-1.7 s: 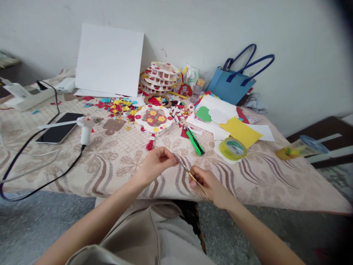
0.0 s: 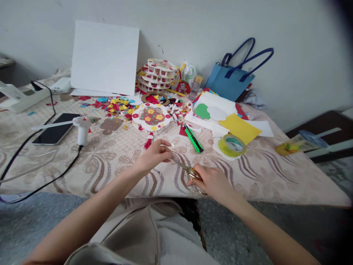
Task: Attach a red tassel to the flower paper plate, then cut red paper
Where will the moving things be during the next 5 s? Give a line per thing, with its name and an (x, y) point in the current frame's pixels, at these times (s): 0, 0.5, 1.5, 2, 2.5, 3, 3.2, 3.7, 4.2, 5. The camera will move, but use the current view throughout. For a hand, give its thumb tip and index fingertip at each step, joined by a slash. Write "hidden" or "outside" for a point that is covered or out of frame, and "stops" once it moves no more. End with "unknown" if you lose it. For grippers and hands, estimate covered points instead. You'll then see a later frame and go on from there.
gold-handled scissors: (188, 170) (201, 139) (202, 134) stops
small strip of clear tape: (168, 146) (162, 138) (162, 146) (159, 147) (153, 143) hidden hidden hidden hidden hidden
left hand: (176, 155)/(171, 147) (168, 142)/(160, 138) (157, 146)/(151, 146) (153, 148)/(148, 147) (145, 148)/(139, 143) (143, 152)/(149, 144) stops
right hand: (186, 180)/(194, 176) (202, 145)/(205, 144) (165, 146)/(164, 146) (162, 145)/(161, 146) (162, 141)/(159, 142) (155, 137)/(156, 140) (153, 136)/(156, 139) stops

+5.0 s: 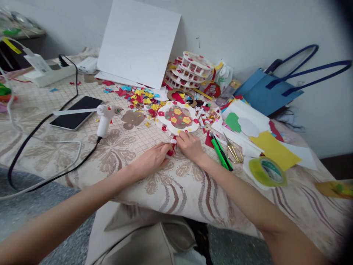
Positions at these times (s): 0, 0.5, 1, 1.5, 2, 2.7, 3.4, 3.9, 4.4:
left hand: (168, 160)/(174, 154) (166, 148)/(173, 145) (167, 145)/(170, 144) (164, 144)/(172, 141) (161, 144)/(169, 143) (157, 143)/(166, 142) (161, 144)/(170, 144) (159, 141)/(164, 136) (162, 131)/(162, 135)
right hand: (178, 138)/(179, 142) (177, 139)/(178, 142) (179, 142)/(178, 144) (183, 145)/(175, 138) (179, 145)/(172, 140) (180, 145)/(173, 137) (180, 144)/(174, 140) (181, 144)/(173, 138) (184, 142)/(179, 142)

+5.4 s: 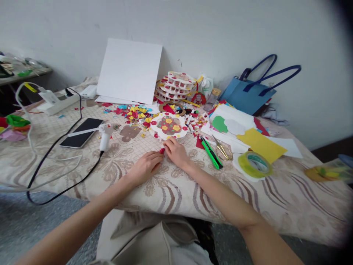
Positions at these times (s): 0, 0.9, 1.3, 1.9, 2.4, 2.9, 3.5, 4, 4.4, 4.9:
left hand: (162, 164)/(165, 164) (153, 149)/(158, 145) (153, 150)/(157, 146) (152, 152)/(159, 146) (153, 151)/(159, 147) (153, 150)/(157, 147) (153, 150)/(156, 146) (154, 149)/(156, 146) (154, 144)/(153, 145) (158, 162)/(161, 154)
right hand: (166, 147)/(162, 147) (164, 148)/(163, 149) (166, 147)/(166, 149) (164, 150)/(163, 152) (167, 159)/(164, 162) (217, 140)/(217, 141) (212, 141)/(212, 141) (211, 142)/(209, 144) (213, 138)/(208, 138) (183, 150)/(177, 149)

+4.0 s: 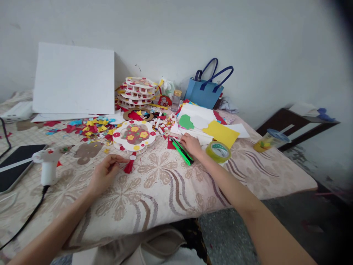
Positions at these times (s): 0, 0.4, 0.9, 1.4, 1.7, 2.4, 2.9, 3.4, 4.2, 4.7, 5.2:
flower-decorated paper plate: (135, 135) (135, 135) (135, 135) (135, 135) (137, 133) (135, 136) (134, 129) (139, 129) (132, 128) (129, 127) (121, 124)
red tassel: (130, 166) (130, 166) (130, 166) (130, 166) (136, 162) (142, 165) (141, 164) (144, 163) (139, 165) (137, 164) (131, 163)
left hand: (120, 164)/(122, 160) (118, 159)/(119, 160) (125, 179)/(127, 169) (120, 138)/(109, 139) (125, 141)/(111, 137) (139, 152)/(127, 147) (138, 150)/(126, 147) (140, 152)/(132, 148) (138, 150)/(131, 146) (135, 149)/(128, 145) (129, 147)/(120, 144)
right hand: (180, 141)/(180, 143) (180, 138)/(176, 138) (152, 157)/(146, 157) (152, 149)/(153, 151) (149, 142)/(154, 145) (149, 146)/(152, 148) (143, 153)/(148, 154) (144, 151)/(150, 152) (142, 152)/(146, 154) (152, 144)/(154, 147) unknown

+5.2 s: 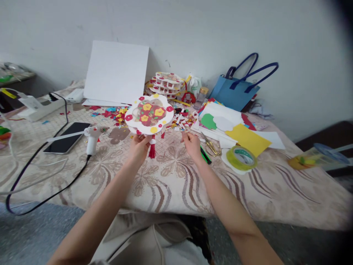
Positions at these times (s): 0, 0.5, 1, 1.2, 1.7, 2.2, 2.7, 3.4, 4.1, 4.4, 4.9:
flower-decorated paper plate: (149, 113) (143, 106) (159, 115) (164, 117) (171, 119) (174, 117) (166, 123) (177, 130) (176, 124) (163, 148) (161, 158)
red tassel: (152, 150) (142, 146) (152, 154) (156, 156) (166, 156) (169, 155) (169, 164) (178, 172) (177, 167) (172, 196) (175, 204)
left hand: (153, 135)/(146, 132) (144, 130)/(139, 123) (158, 138)/(152, 131) (161, 141)/(155, 133) (139, 113)/(143, 116) (133, 125)/(131, 125) (133, 111)/(147, 119) (118, 102)/(122, 116) (128, 114)/(123, 126) (126, 102)/(128, 109) (160, 113)/(162, 118)

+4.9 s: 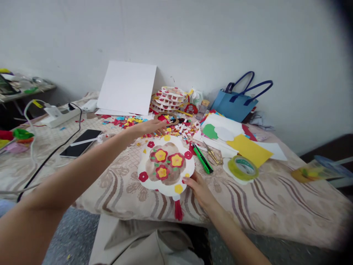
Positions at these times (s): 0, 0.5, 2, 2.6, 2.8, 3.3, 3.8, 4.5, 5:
flower-decorated paper plate: (166, 164) (167, 162) (161, 172) (181, 160) (180, 164) (192, 168) (197, 171) (198, 166) (187, 161)
red tassel: (178, 209) (177, 209) (128, 157) (146, 147) (151, 145) (152, 151) (152, 156) (155, 161) (147, 147)
left hand: (165, 123)/(167, 128) (156, 114)/(159, 116) (156, 146)/(160, 140) (142, 137)/(141, 138) (147, 138)/(147, 140) (140, 153)/(144, 144) (137, 144)/(145, 147) (139, 154)/(142, 155) (152, 163)/(152, 159)
right hand: (181, 179)/(180, 167) (183, 178)/(182, 170) (187, 165)/(184, 157) (202, 163)/(203, 164) (203, 165)/(202, 164) (213, 163)/(210, 158) (217, 163)/(211, 157) (215, 157)/(211, 155) (204, 156)/(200, 154)

